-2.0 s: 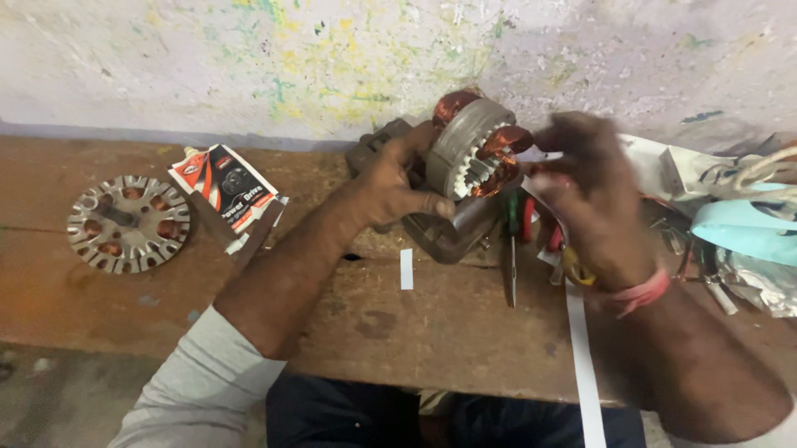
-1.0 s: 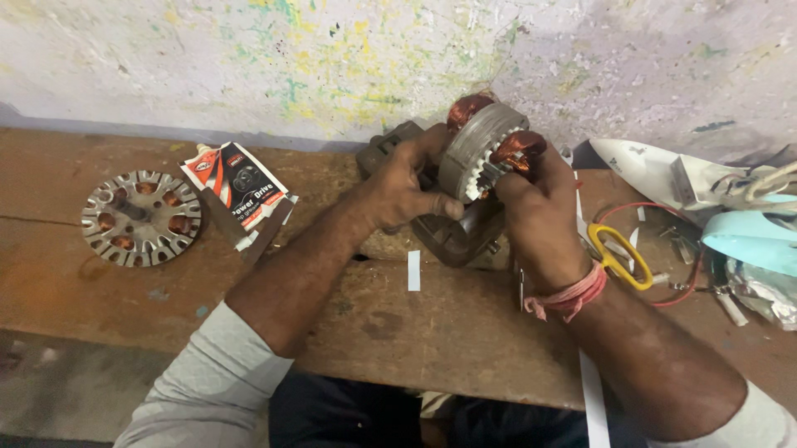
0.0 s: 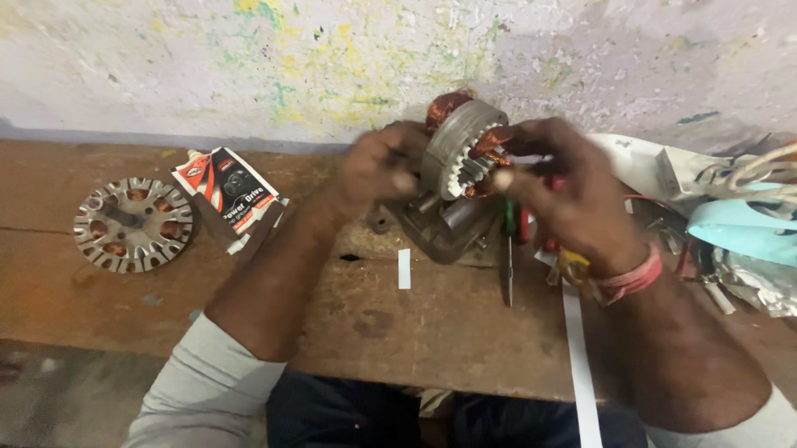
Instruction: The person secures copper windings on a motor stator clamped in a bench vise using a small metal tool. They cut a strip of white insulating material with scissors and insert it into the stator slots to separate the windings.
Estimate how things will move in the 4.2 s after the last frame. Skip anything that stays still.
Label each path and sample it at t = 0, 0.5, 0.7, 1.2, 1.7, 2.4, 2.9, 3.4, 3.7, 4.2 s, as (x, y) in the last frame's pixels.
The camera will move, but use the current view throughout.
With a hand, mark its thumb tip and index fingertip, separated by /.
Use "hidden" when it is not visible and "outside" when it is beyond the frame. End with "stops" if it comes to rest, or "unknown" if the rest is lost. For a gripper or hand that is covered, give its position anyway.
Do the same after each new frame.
small thin metal tool: (513, 162) (484, 168) (481, 166) (482, 169) hidden hidden hidden hidden hidden hidden
left hand: (415, 173)/(425, 152) (439, 137)/(456, 120) (448, 139)/(466, 112) (456, 151)/(470, 124) (454, 136)/(460, 118) (464, 151)/(472, 141) (462, 142)/(481, 128) (451, 147)/(459, 126) (441, 150)/(465, 131) (454, 135)/(456, 121)
right hand: (507, 179)/(517, 149) (498, 176)/(507, 161) (495, 177)/(503, 163) (490, 189)/(501, 194) (493, 194)/(479, 173) (483, 200)/(474, 172) (479, 212)/(473, 164) (484, 214)/(477, 167) (482, 215)/(476, 170) (470, 220)/(478, 163)

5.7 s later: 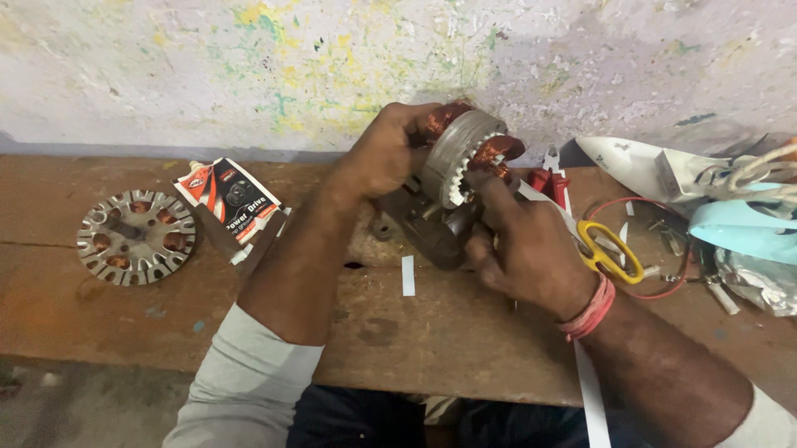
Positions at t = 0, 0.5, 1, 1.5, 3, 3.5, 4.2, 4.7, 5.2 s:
left hand: (456, 152)/(474, 118) (457, 146)/(458, 123) (404, 187)/(438, 170) (416, 175)/(438, 161) (435, 173)/(454, 152) (436, 175)/(443, 161) (434, 172)/(448, 161) (432, 172)/(449, 161) (415, 195)/(440, 165)
right hand: (479, 234)/(471, 175) (482, 237)/(466, 189) (489, 225)/(467, 176) (481, 203)/(473, 179) (488, 193)/(490, 195) (485, 192)/(493, 194) (475, 243)/(465, 185) (478, 218)/(476, 192) (482, 196)/(491, 196)

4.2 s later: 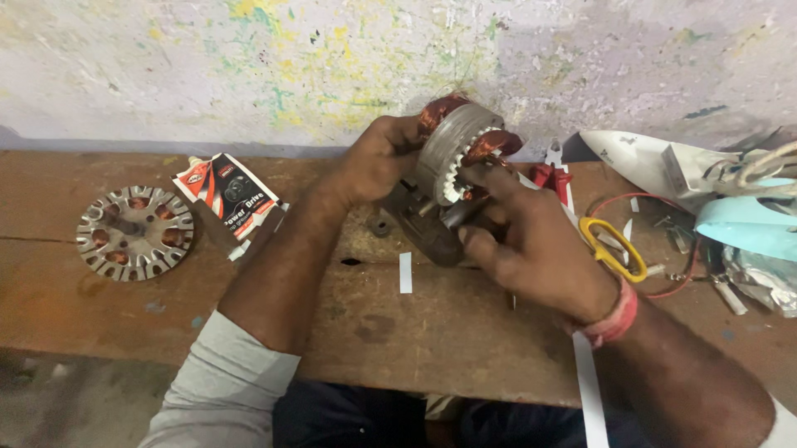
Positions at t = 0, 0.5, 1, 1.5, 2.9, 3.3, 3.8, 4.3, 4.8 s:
left hand: (434, 164)/(449, 152) (432, 164)/(449, 153) (413, 187)/(440, 157) (441, 224)/(462, 177) (445, 220)/(457, 166) (447, 222)/(458, 169) (440, 225)/(432, 163) (443, 218)/(435, 139) (443, 219)/(447, 140)
right hand: (473, 236)/(464, 177) (477, 211)/(475, 185) (482, 188)/(491, 189) (484, 198)/(484, 198) (493, 203)/(490, 196) (508, 195)/(483, 184) (515, 208)/(485, 184) (486, 217)/(491, 196) (477, 228)/(487, 195)

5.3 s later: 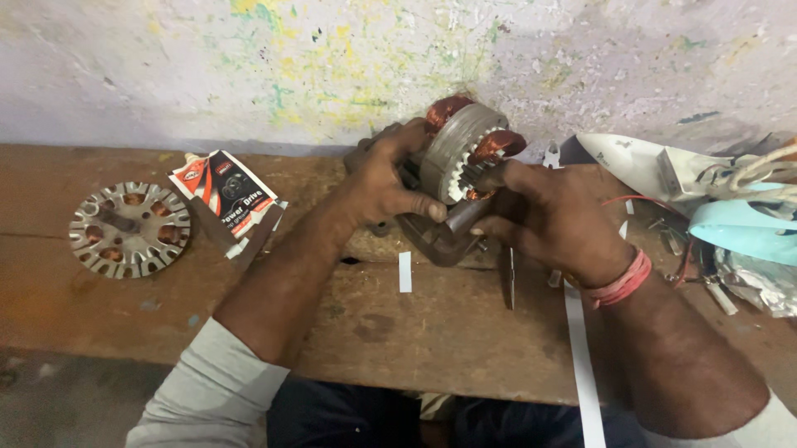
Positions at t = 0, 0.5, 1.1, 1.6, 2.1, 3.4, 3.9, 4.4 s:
small thin metal tool: hidden hidden (523, 162) (513, 158) (494, 165) (479, 176) hidden hidden
left hand: (445, 221)/(454, 144) (444, 218)/(453, 145) (410, 177)/(438, 137) (424, 155)/(447, 123) (429, 161)/(448, 131) (430, 171)/(455, 149) (436, 168)/(453, 161) (435, 166)/(451, 155)
right hand: (481, 231)/(488, 191) (483, 225)/(489, 195) (538, 173)/(541, 166) (522, 171)/(528, 167) (511, 193)/(508, 176) (500, 205)/(498, 187) (494, 206)/(487, 163) (493, 172)/(544, 110)

